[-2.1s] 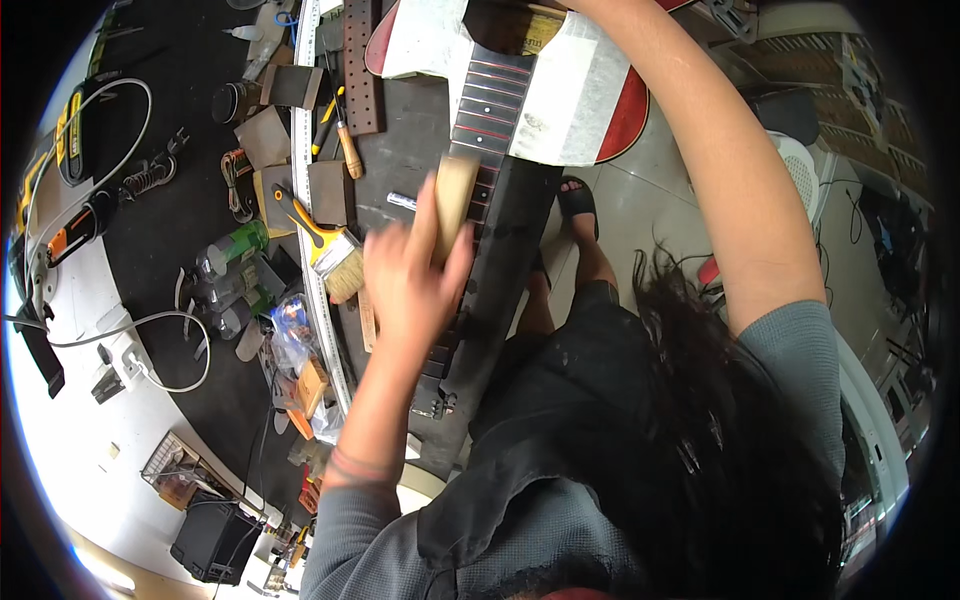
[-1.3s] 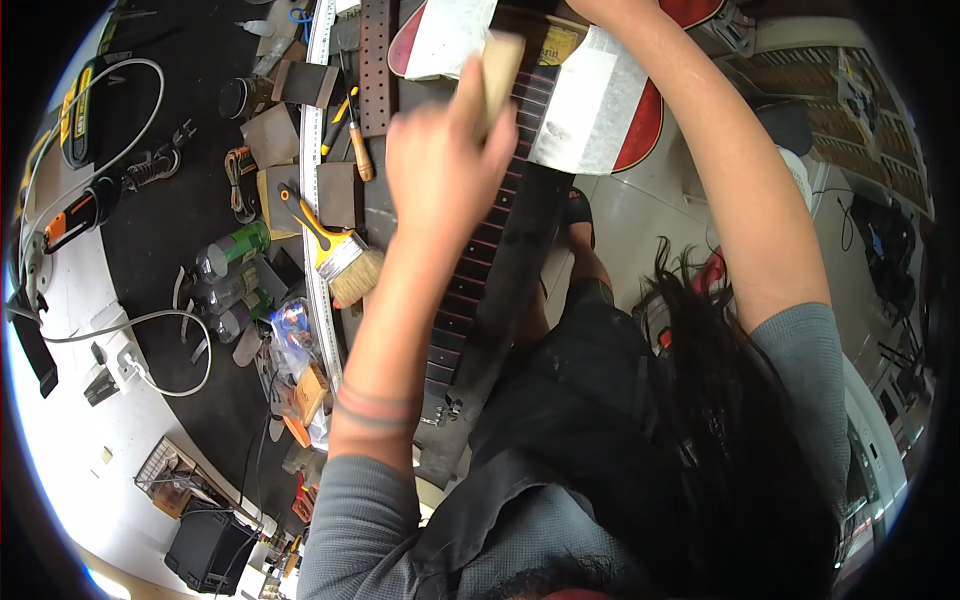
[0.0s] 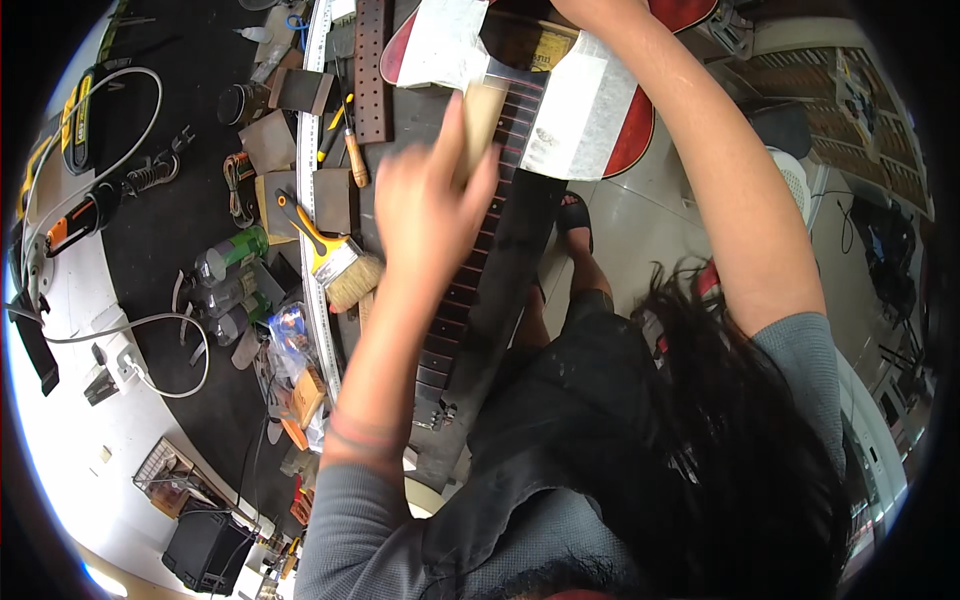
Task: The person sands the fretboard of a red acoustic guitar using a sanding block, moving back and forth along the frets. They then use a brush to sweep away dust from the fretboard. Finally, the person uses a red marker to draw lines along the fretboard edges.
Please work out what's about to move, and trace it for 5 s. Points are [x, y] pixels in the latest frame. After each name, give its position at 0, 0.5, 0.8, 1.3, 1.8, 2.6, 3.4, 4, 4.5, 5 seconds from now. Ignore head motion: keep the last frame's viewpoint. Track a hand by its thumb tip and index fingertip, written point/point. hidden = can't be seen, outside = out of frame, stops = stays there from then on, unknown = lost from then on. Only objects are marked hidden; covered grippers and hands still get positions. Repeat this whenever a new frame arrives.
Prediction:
tan sanding block: [478, 129] [481, 131] [475, 186] [480, 183] [484, 177] [533, 40] [483, 217] [522, 109] [522, 111] [530, 90]
left hand: [488, 156]/[458, 101] [493, 158]/[463, 102] [479, 220]/[452, 162] [488, 213]/[459, 153] [487, 210]/[462, 150] [540, 74]/[515, 21] [486, 244]/[467, 185] [525, 147]/[508, 86] [523, 147]/[507, 85] [532, 129]/[514, 71]

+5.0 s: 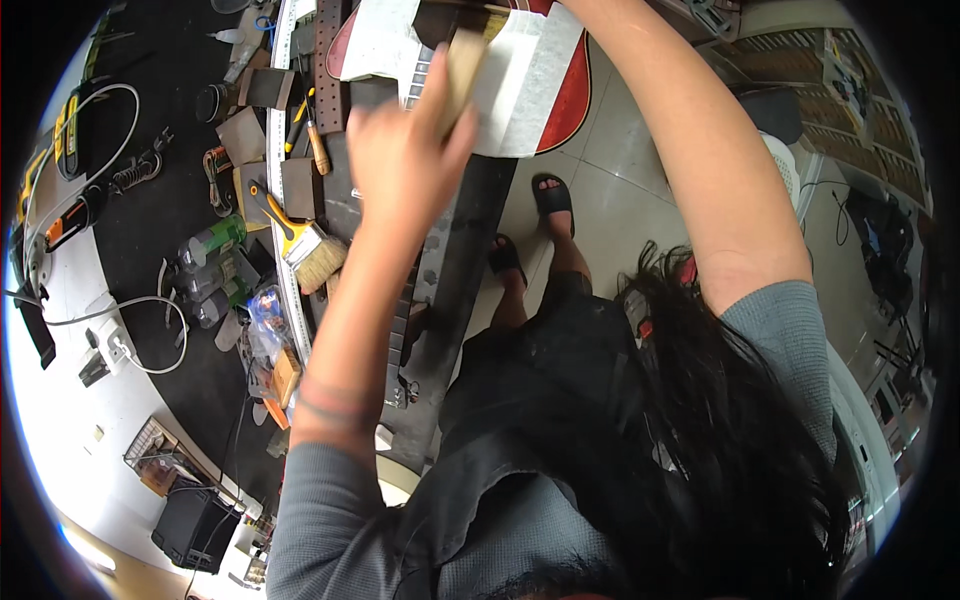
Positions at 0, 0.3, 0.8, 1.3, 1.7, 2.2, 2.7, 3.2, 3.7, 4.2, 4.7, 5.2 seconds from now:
tan sanding block: [461, 75] [432, 173] [429, 174] [433, 166] [447, 148] [443, 153] [450, 107] [454, 41] [451, 23] [445, 38] [440, 46] [441, 53]
left hand: [466, 113]/[444, 59] [439, 205]/[413, 147] [439, 203]/[410, 143] [441, 196]/[415, 139] [452, 179]/[429, 121] [451, 168]/[427, 109] [458, 141]/[434, 82] [460, 74]/[432, 24] [454, 65]/[423, 20] [450, 73]/[423, 28] stops

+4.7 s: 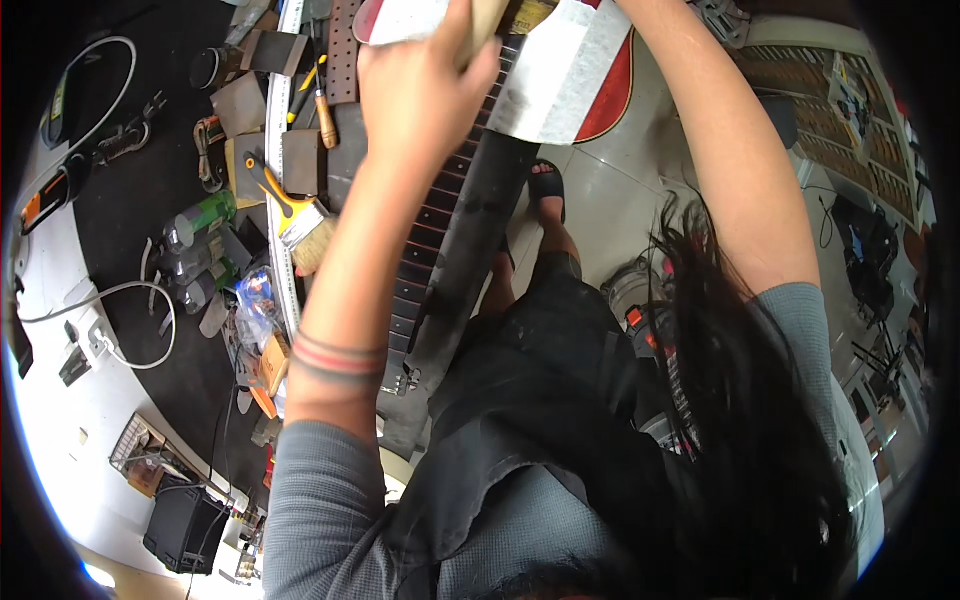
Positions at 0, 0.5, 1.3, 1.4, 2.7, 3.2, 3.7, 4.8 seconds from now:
tan sanding block: [485, 21] [487, 28] [512, 26] [512, 28] [454, 173] [483, 106] [509, 48] [498, 62]
left hand: [489, 52]/[464, 3] [494, 58]/[467, 6] [509, 86]/[493, 28] [510, 72]/[494, 17] [464, 190]/[444, 129] [490, 130]/[474, 67] [509, 81]/[492, 23] [496, 115]/[477, 53]

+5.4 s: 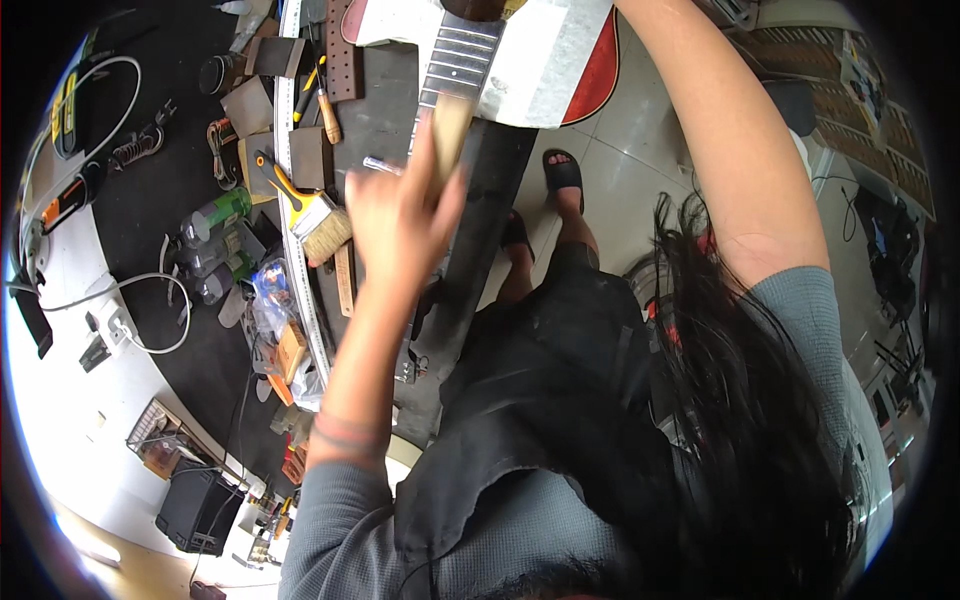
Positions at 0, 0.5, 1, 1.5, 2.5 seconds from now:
tan sanding block: [447, 139] [463, 106] [469, 83] [467, 74] [438, 110]
left hand: [451, 175]/[421, 118] [468, 148]/[439, 88] [473, 128]/[442, 67] [472, 123]/[442, 67] [444, 145]/[411, 90]

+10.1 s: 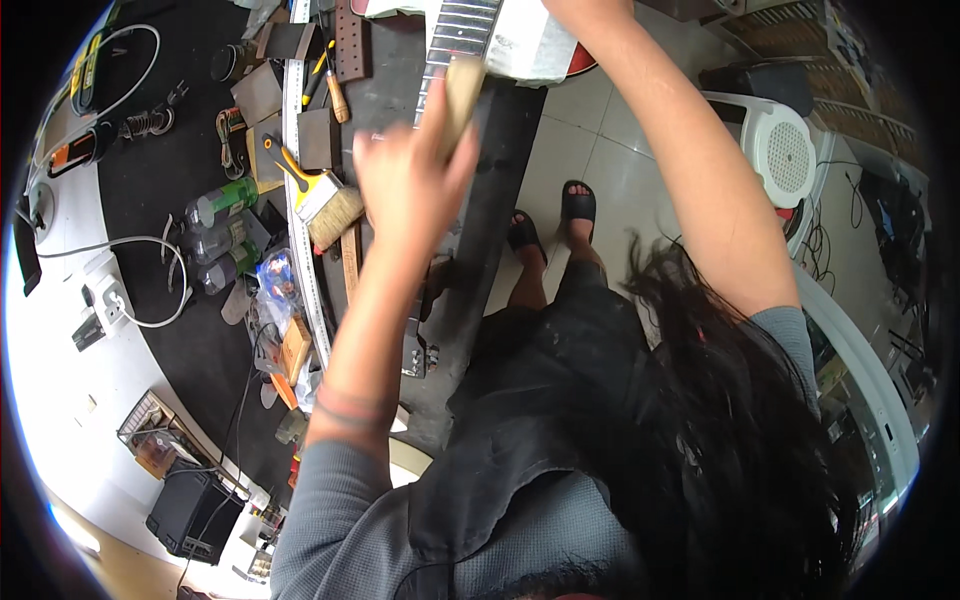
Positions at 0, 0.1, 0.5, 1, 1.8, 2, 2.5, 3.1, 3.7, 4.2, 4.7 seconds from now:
tan sanding block: [459, 102] [477, 13] [447, 119] [454, 103] [474, 54] [469, 45] [482, 10] outside [457, 93] [438, 113] [430, 113]
left hand: [467, 134]/[440, 80] [487, 26]/outside [450, 151]/[424, 97] [463, 134]/[436, 80] [477, 87]/[455, 33] [479, 74]/[455, 22] [487, 36]/outside [491, 9]/outside [464, 123]/[439, 68] [449, 141]/[417, 88] [436, 146]/[404, 95]

